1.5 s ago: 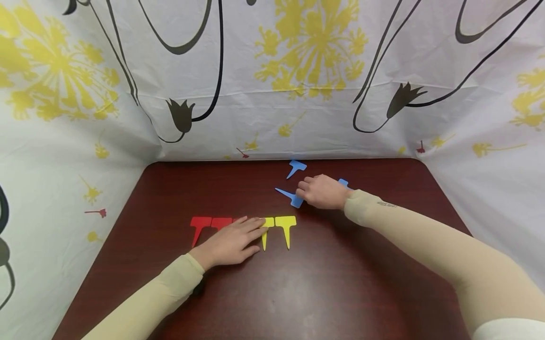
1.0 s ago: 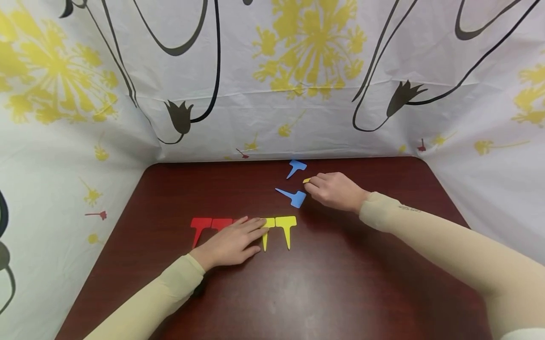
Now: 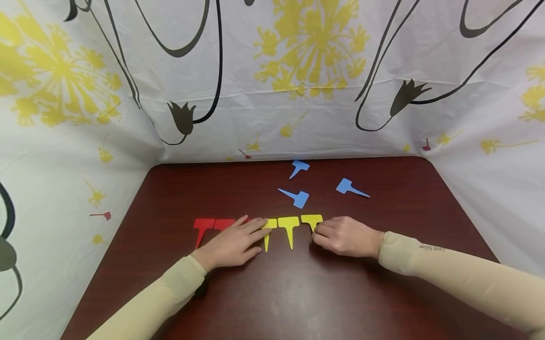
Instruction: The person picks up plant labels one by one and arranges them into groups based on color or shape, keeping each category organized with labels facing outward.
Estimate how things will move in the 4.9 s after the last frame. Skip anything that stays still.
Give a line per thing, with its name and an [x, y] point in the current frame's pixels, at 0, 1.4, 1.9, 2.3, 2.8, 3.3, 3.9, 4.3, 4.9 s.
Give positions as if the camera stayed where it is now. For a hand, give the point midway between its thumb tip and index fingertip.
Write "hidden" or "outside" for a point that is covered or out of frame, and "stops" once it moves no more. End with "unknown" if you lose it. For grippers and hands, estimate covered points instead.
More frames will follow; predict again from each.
right hand: [323, 235] [316, 229] [304, 203] [290, 192] [284, 190] [284, 192] [281, 194] [288, 190] [312, 196]

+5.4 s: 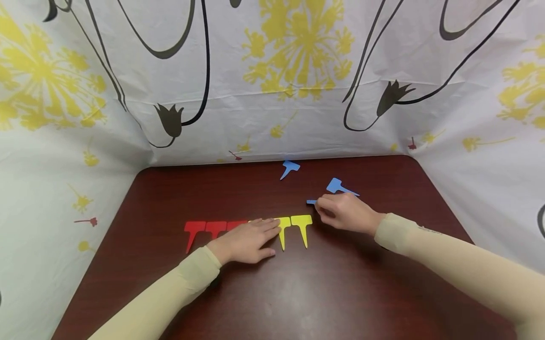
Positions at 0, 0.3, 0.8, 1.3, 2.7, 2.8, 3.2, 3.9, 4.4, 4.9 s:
blue T-shaped plant label: [312, 202] [319, 211] [322, 219] stops
right hand: [326, 214] [333, 229] [337, 243] [326, 227] [304, 194] [300, 189] [290, 183] [295, 183] [299, 181] [309, 180]

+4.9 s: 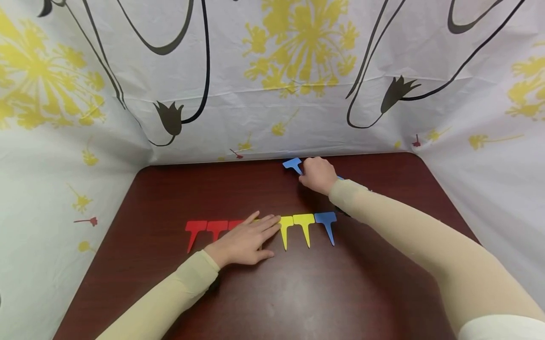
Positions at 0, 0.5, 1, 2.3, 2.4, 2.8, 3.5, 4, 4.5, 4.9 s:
blue T-shaped plant label: [294, 165] [306, 169] [326, 183] [348, 218] stops
right hand: [311, 178] [328, 185] [346, 201] [369, 242] [369, 242] [368, 244] [363, 242] [366, 204] [365, 195] [367, 197]

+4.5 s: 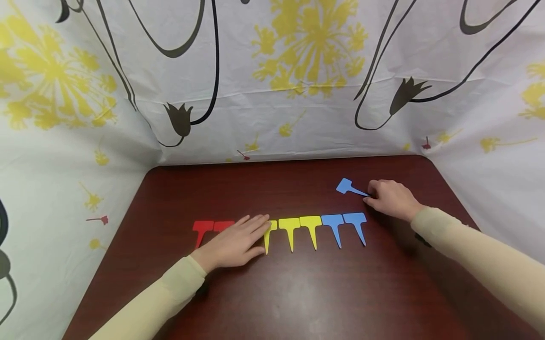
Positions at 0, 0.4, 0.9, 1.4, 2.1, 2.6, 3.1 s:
blue T-shaped plant label: [348, 187] [348, 188] [349, 187] [358, 186] [378, 206] [378, 217] [379, 220]
right hand: [373, 197] [375, 199] [374, 198] [389, 190] [399, 218] [398, 235] [399, 241]

